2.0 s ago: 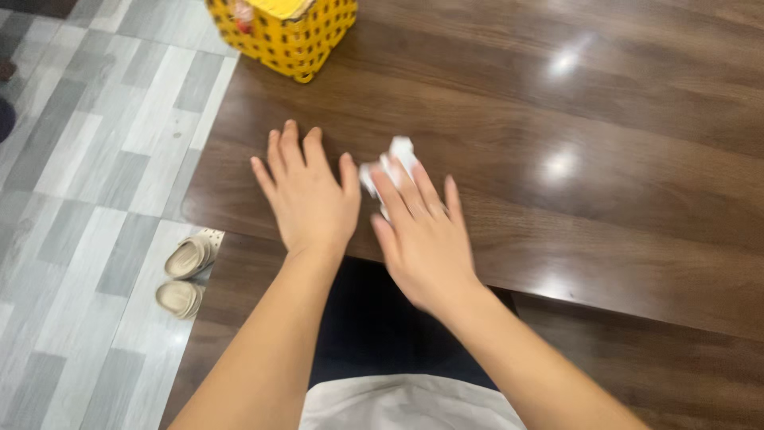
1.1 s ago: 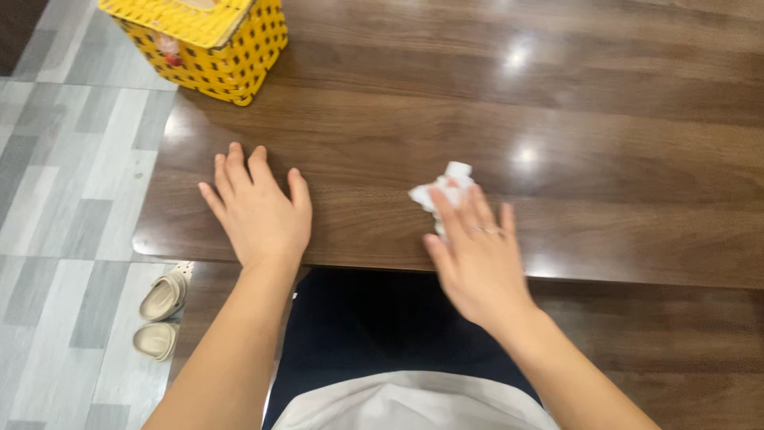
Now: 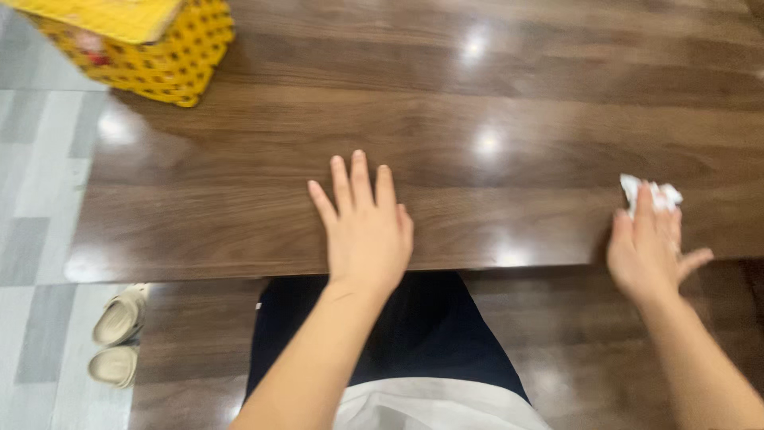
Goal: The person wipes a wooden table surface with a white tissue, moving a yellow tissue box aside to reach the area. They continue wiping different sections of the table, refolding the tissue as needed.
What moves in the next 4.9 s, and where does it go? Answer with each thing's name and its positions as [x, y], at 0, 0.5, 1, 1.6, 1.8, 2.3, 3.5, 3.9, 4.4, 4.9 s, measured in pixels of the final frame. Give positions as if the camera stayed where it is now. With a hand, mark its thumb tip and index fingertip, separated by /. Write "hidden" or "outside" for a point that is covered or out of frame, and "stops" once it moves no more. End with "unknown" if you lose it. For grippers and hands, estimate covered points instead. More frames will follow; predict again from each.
white crumpled tissue: [648, 197] [541, 214] [684, 202] [692, 220] [697, 205] [601, 205] [651, 163] outside [709, 222] [718, 170]
left hand: [397, 207]/[376, 163] [509, 202]/[491, 162] [535, 246]/[525, 196] [542, 257]/[541, 194] [551, 247]/[538, 192] [569, 199]/[551, 165] [569, 210]/[557, 170] [570, 208]/[550, 167] [657, 223]/[639, 180] [653, 217]/[634, 178]
right hand: [621, 212]/[650, 185] [517, 255]/[531, 208] [639, 214]/[681, 189] [639, 233]/[690, 212] [641, 220]/[691, 199] [572, 244]/[597, 201] [609, 190]/[646, 155] [734, 225]/outside [677, 253]/[703, 216] [676, 190]/[711, 158]

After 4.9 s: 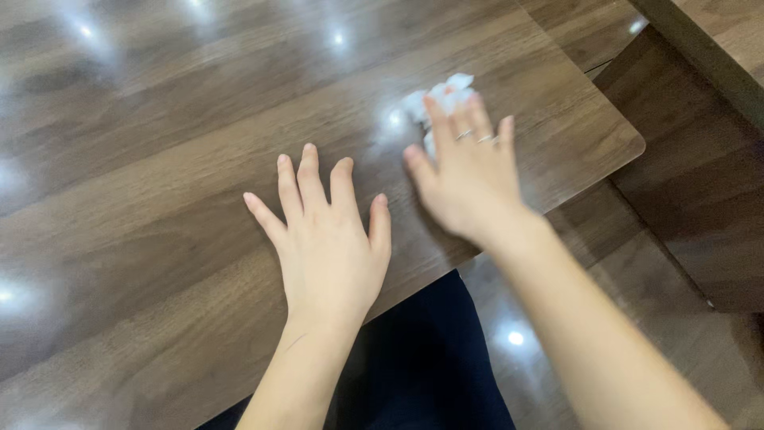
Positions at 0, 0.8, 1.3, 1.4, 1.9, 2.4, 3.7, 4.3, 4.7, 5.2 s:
white crumpled tissue: [441, 105] [485, 50] [492, 40] [493, 40] [451, 34] [444, 33] [403, 82] [337, 142] [392, 84] [351, 160]
left hand: [379, 202]/[339, 164] [401, 222]/[352, 171] [409, 213]/[351, 164] [406, 201]/[346, 152] [381, 137]/[352, 104] [362, 152]/[340, 123] [311, 99]/[299, 90] [316, 153]/[303, 140] [317, 157]/[301, 142] [299, 163]/[285, 153]
right hand: [410, 150]/[433, 93] [444, 82]/[483, 35] [458, 76]/[493, 27] [458, 78]/[492, 27] [419, 73]/[448, 23] [427, 71]/[442, 23] [394, 131]/[394, 71] [340, 215]/[331, 143] [365, 133]/[387, 70] [357, 223]/[347, 153]

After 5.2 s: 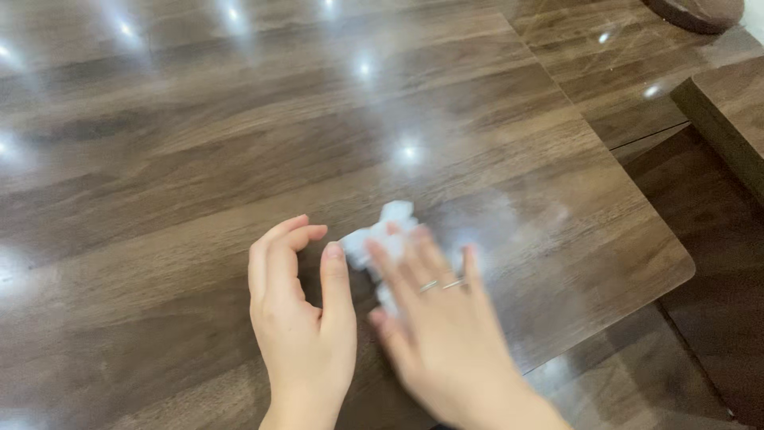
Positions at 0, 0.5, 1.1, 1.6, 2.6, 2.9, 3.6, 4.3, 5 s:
white crumpled tissue: [383, 244] [236, 187] [241, 202] [263, 209] [246, 21] outside [227, 118] [161, 144] [163, 130]
left hand: [332, 250]/[318, 236] [283, 251]/[254, 221] [300, 252]/[249, 212] [312, 255]/[282, 206] [293, 44]/[254, 6] [283, 18]/outside [282, 153]/[230, 104] [229, 173]/[166, 127] unknown
right hand: [380, 312]/[381, 236] [248, 244]/[234, 175] [251, 272]/[240, 200] [329, 216]/[317, 190] [286, 139]/[288, 116] [288, 158]/[293, 128] [296, 116]/[291, 123] [278, 130]/[282, 122] [269, 151]/[275, 122]

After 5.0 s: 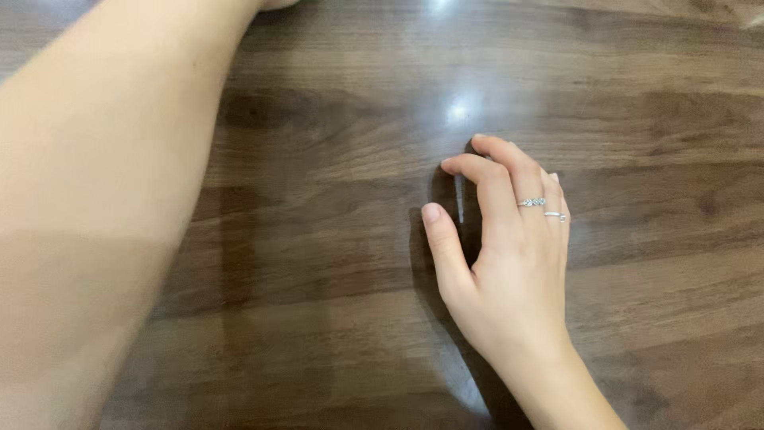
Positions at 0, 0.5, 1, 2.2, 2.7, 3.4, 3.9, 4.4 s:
white crumpled tissue: [294, 132] [295, 114] [299, 236] [268, 20] outside [273, 21] [559, 274] [574, 173]
right hand: [433, 210]/[454, 169] [431, 185]/[452, 148] outside [363, 78]/[321, 34] outside [290, 93]/[282, 14] [592, 318]/[598, 237] [564, 164]/[596, 92]

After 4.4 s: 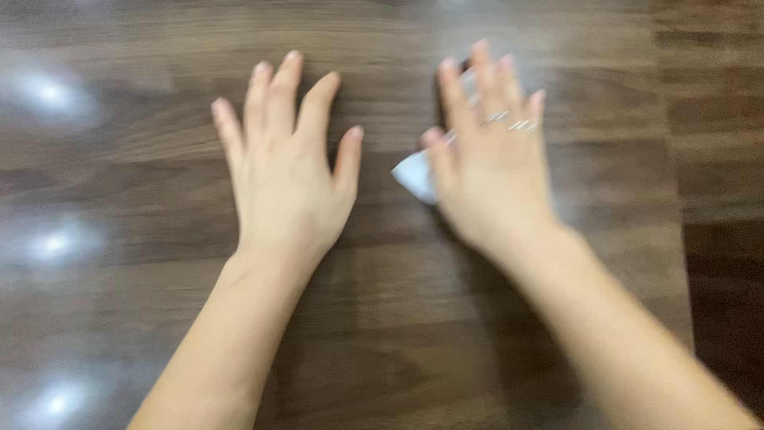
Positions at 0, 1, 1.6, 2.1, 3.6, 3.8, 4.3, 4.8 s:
white crumpled tissue: [444, 149] outside outside [446, 74] [504, 169] [562, 159] [484, 225] [539, 191]
left hand: [351, 130]/[322, 76] [309, 87]/[272, 33] [301, 103]/[269, 47] [298, 116]/[264, 59] [291, 105]/[260, 47] stops
right hand: [434, 139]/[460, 61] outside outside [436, 68]/outside [499, 153]/[529, 95] [565, 145]/[602, 93] [479, 219]/[503, 157] [543, 179]/[597, 133]

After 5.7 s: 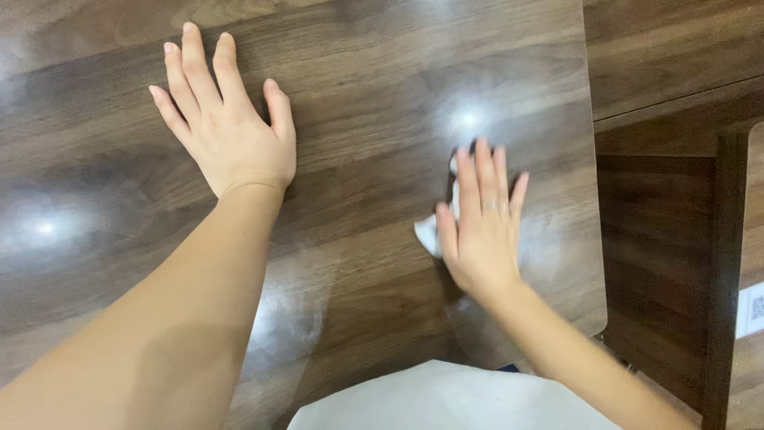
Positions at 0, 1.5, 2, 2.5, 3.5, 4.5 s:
white crumpled tissue: [448, 215] [460, 256] [513, 225] [524, 307] [511, 249] [361, 310]
left hand: [271, 88]/[225, 39] [256, 78]/[213, 29] [376, 262]/[342, 217] [374, 262]/[340, 216] [377, 250]/[347, 203] [300, 306]/[273, 272]
right hand: [444, 212]/[465, 156] [455, 250]/[484, 201] [511, 216]/[553, 172] [520, 296]/[550, 256] [507, 244]/[545, 200] [356, 308]/[350, 258]

